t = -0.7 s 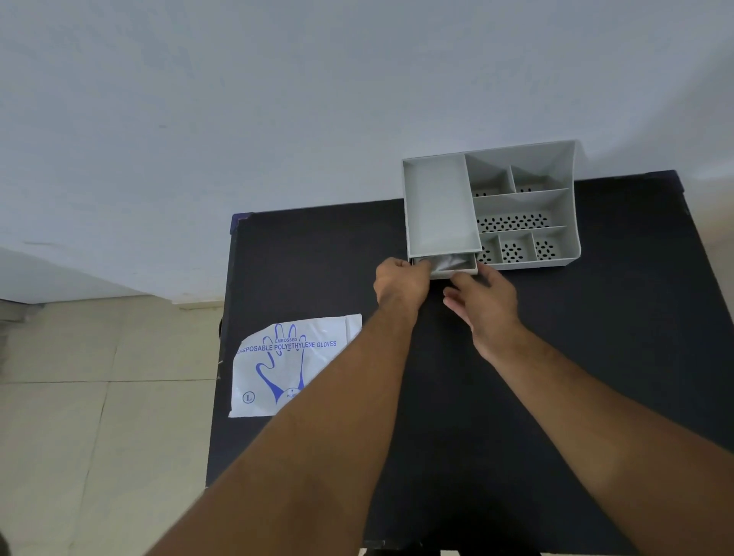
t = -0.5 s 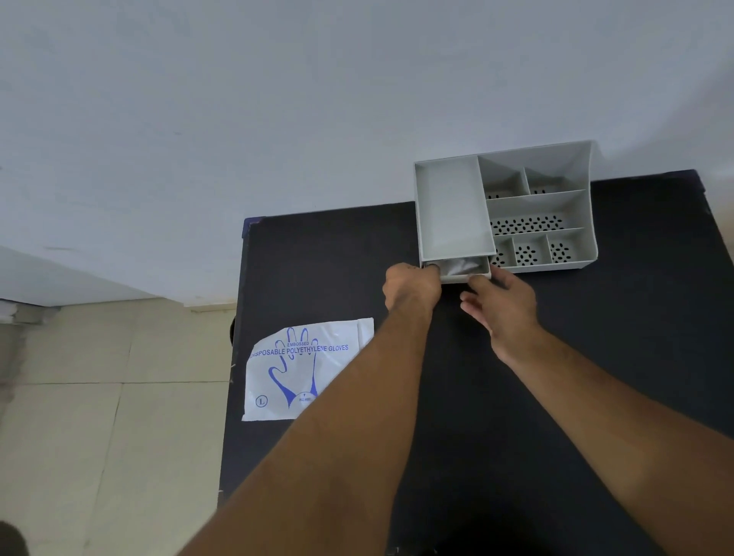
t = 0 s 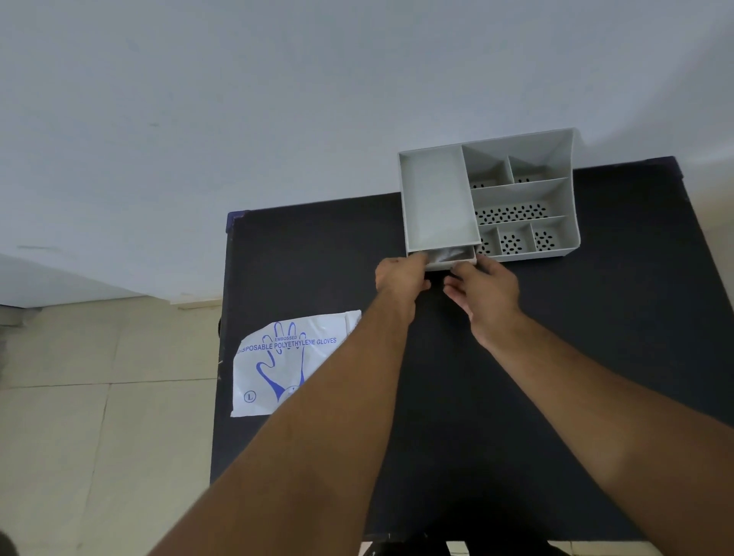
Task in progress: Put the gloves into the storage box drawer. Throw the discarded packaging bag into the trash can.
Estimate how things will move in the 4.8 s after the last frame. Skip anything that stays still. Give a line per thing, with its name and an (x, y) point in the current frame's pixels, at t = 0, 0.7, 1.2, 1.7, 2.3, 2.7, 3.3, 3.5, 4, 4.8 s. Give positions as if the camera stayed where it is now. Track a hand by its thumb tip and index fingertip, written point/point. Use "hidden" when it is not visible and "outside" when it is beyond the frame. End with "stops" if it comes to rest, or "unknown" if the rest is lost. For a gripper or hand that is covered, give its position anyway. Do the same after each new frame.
white glove packaging bag with blue print: (294, 360) (294, 360) (294, 360) (305, 364) (268, 354) (247, 324) (207, 348) (182, 361) (13, 384) (99, 345)
left hand: (424, 258)/(417, 264) (415, 263)/(399, 250) (338, 350)/(332, 336) (263, 382)/(229, 373) (259, 371)/(256, 347) (220, 348)/(227, 332) (189, 368)/(180, 344) (152, 395)/(156, 377) outside (45, 367)/(68, 343)
right hand: (454, 266)/(462, 252) (445, 272)/(450, 265) (367, 349)/(368, 326) (317, 366)/(322, 321) (263, 347)/(254, 344) (216, 316)/(234, 328) (157, 425)/(163, 373) (158, 409)/(144, 382) outside (63, 359)/(67, 340)

